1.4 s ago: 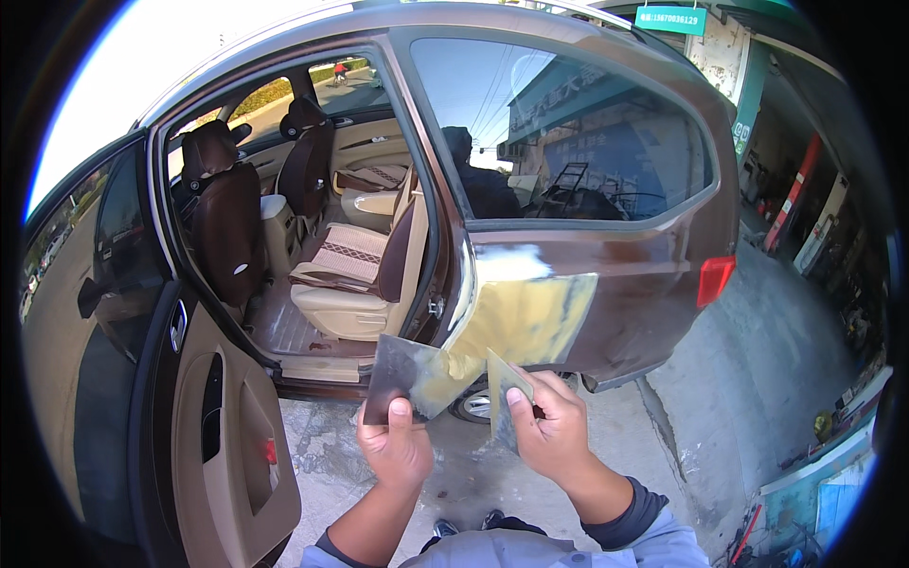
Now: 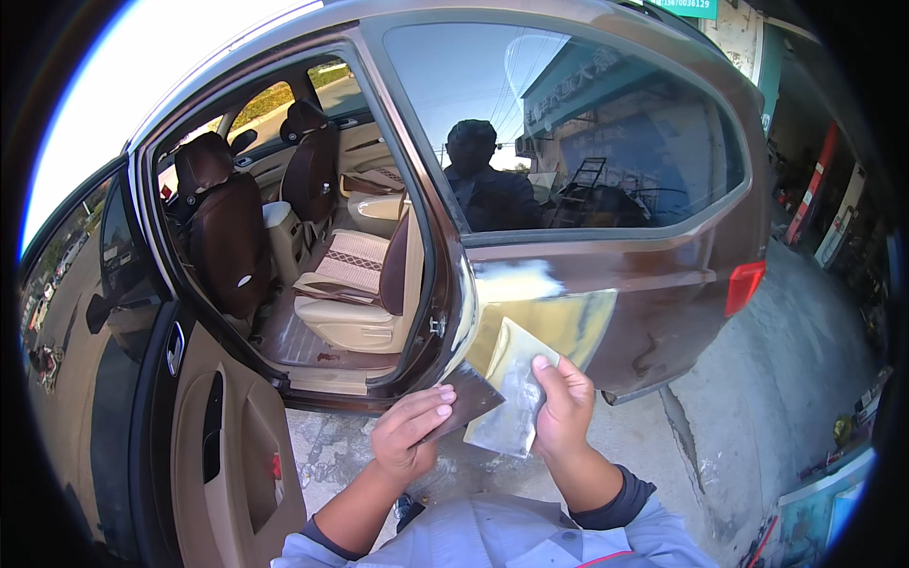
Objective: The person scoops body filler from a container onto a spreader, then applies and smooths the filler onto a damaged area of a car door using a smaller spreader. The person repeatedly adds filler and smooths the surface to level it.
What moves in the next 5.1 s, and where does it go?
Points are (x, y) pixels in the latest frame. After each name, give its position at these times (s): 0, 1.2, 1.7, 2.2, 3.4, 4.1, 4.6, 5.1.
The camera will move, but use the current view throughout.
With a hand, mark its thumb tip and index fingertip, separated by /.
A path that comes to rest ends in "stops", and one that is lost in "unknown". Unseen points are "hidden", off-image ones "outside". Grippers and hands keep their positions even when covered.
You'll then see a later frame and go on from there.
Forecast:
large metal filler spreader: (457, 400) (407, 407) stops
small metal filler spreader: (511, 389) (518, 277) (517, 280) (511, 281) (517, 293) (532, 275) (519, 289) (519, 297)
left hand: (435, 414)/(436, 404) (377, 410)/(390, 396) (382, 409)/(391, 395) stops
right hand: (537, 360)/(523, 349) (506, 296)/(486, 272) (505, 297)/(485, 273) (500, 299)/(479, 277) (509, 305)/(488, 285) (519, 291)/(500, 271) (508, 306)/(487, 285) (508, 313)/(487, 293)

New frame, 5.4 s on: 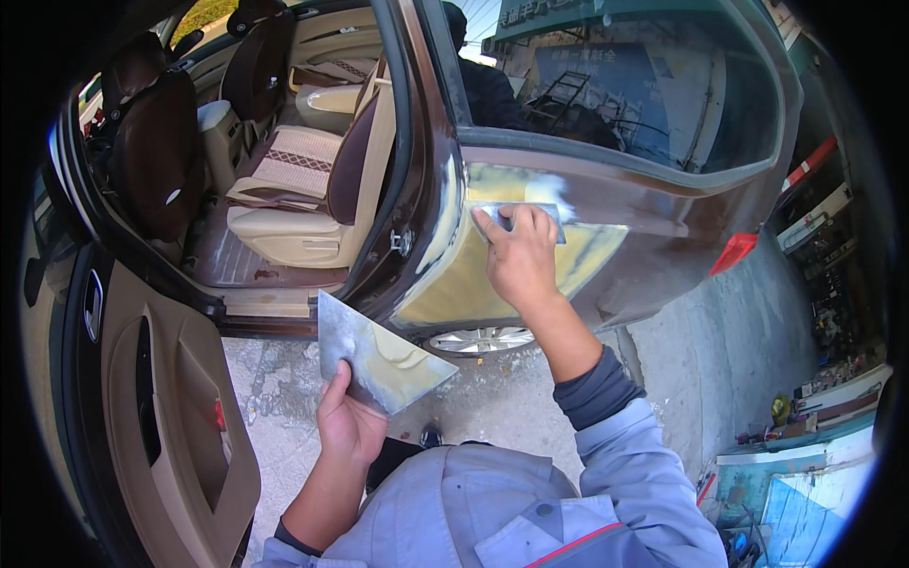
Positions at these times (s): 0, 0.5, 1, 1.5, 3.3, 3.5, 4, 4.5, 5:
small metal filler spreader: (517, 224) (515, 240) (555, 206) (544, 194) (507, 255) (514, 258) (583, 206) (576, 198) (563, 214)
right hand: (499, 240)/(476, 214) (501, 253)/(478, 228) (542, 225)/(521, 191) (530, 213)/(506, 179) (487, 270)/(468, 242) (502, 268)/(483, 237) (572, 223)/(554, 193) (564, 214)/(545, 185) (552, 232)/(532, 203)

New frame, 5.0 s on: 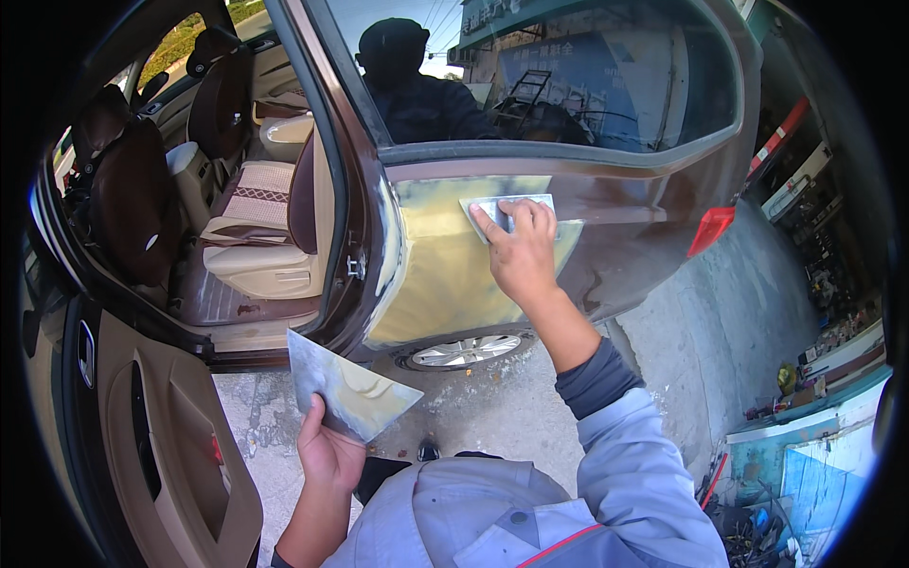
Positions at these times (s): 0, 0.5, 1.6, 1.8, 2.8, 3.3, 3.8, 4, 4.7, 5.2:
large metal filler spreader: (344, 388) (346, 388) (383, 365) (411, 344) (362, 369) (348, 378) (355, 371) (358, 370) (363, 368) (355, 371)
small metal filler spreader: (508, 217) (503, 238) (554, 286) (534, 313) (559, 272) (576, 199) (572, 196) (569, 203) (557, 231) (553, 246)
left hand: (311, 396)/(326, 374) (315, 396)/(327, 374) (344, 370)/(356, 347) (374, 349)/(376, 320) (342, 382)/(341, 362) (316, 389)/(320, 365) (323, 380)/(328, 358) (326, 377)/(332, 355) (332, 373)/(340, 353) (328, 378)/(332, 355)
right hand: (501, 237)/(474, 210) (493, 257)/(467, 232) (588, 280)/(578, 255) (569, 328)/(546, 292) (568, 264)/(572, 241) (567, 223)/(551, 191) (566, 222)/(546, 191) (564, 227)/(542, 197) (550, 254)/(530, 229) (546, 270)/(527, 244)

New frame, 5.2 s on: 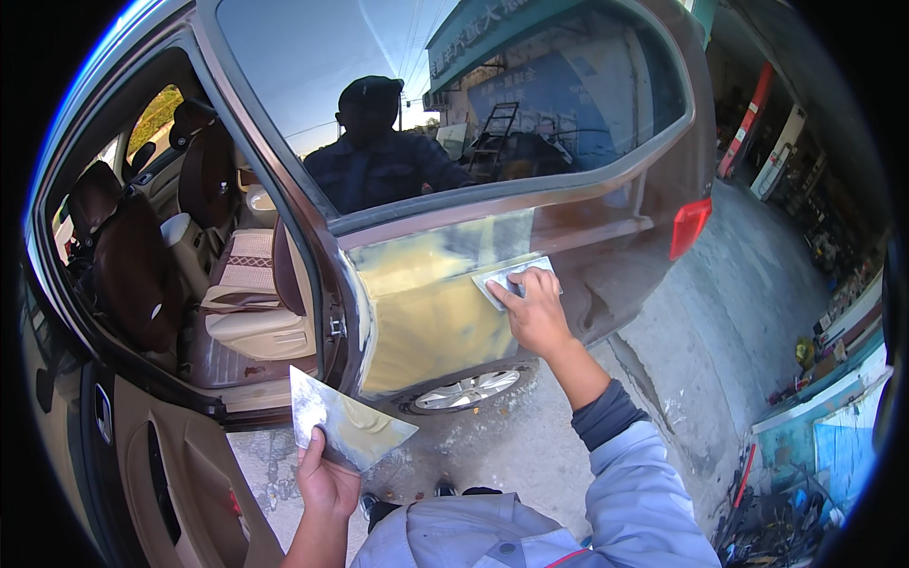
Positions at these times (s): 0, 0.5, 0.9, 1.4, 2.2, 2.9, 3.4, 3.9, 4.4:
large metal filler spreader: (341, 422) (361, 410) (318, 407) (334, 422) (341, 436) stops
small metal filler spreader: (516, 281) (474, 350) (410, 422) (425, 313) (410, 271) (412, 279) (415, 273) (414, 302) (415, 313)
left hand: (315, 429)/(319, 409) (330, 419)/(334, 396) (294, 411)/(314, 389) (304, 423)/(326, 403) (314, 438)/(333, 419) stops
right hand: (513, 305)/(490, 284) (503, 349)/(488, 322) (413, 420)/(397, 409) (425, 309)/(430, 291) (414, 269)/(410, 249) (416, 268)/(411, 250) (417, 268)/(413, 249) (412, 294)/(410, 277) (414, 305)/(415, 289)

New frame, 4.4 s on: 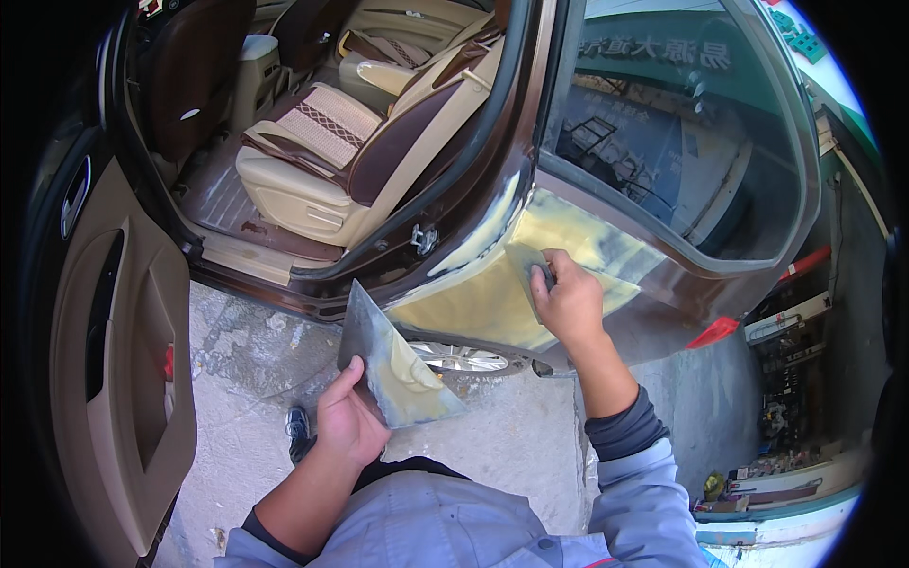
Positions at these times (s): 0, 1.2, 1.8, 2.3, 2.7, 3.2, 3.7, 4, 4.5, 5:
large metal filler spreader: (389, 365) (389, 336) (438, 347) (408, 335) (334, 256) (317, 299) (285, 323) (306, 315) (328, 262) (374, 278)
small metal filler spreader: (533, 277) (487, 386) (496, 358) (580, 334) (493, 357) (423, 367) (339, 366) (496, 371) (487, 366) (557, 339)
left hand: (354, 354)/(383, 341) (355, 323)/(374, 304) (417, 372)/(424, 350) (381, 342)/(387, 309) (288, 271)/(300, 231) (273, 345)/(289, 299) (247, 357)/(258, 315) (257, 298)/(276, 255) (273, 271)/(292, 227) (319, 260)/(348, 227)
right hand: (536, 269)/(547, 256) (496, 390)/(496, 379) (509, 355)/(510, 336) (608, 352)/(607, 325) (480, 373)/(483, 335) (402, 405)/(406, 378) (355, 411)/(336, 378) (487, 415)/(498, 368) (495, 383)/(505, 350) (582, 364)/(578, 322)

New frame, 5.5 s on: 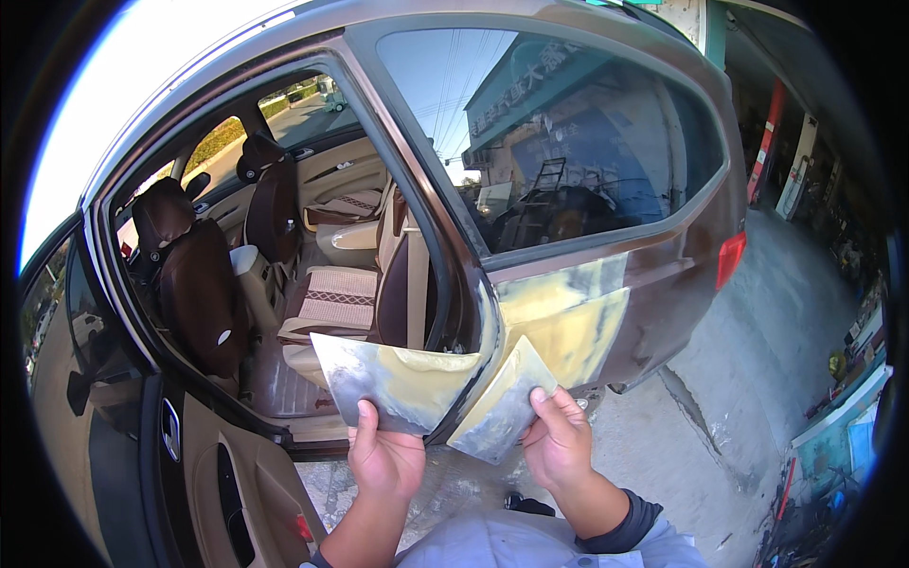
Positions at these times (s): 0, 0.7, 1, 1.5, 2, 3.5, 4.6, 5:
large metal filler spreader: (395, 383) (437, 404) (447, 413) (391, 380) (427, 393) (480, 413) (447, 385) (436, 403)
small metal filler spreader: (504, 402) (514, 394) (558, 373) (516, 393) (490, 395) (524, 412) (517, 398) (570, 359)
left hand: (356, 402)/(368, 372) (415, 428)/(415, 395) (432, 427)/(432, 411) (363, 399)/(362, 371) (403, 421)/(401, 392) (459, 437)/(455, 419) (428, 404)/(432, 386) (422, 420)/(421, 404)
right hand: (539, 392)/(525, 374) (536, 380)/(526, 362) (581, 377)/(572, 348) (516, 412)/(513, 382) (493, 434)/(480, 402) (544, 393)/(537, 377) (527, 395)/(521, 375) (588, 340)/(576, 327)

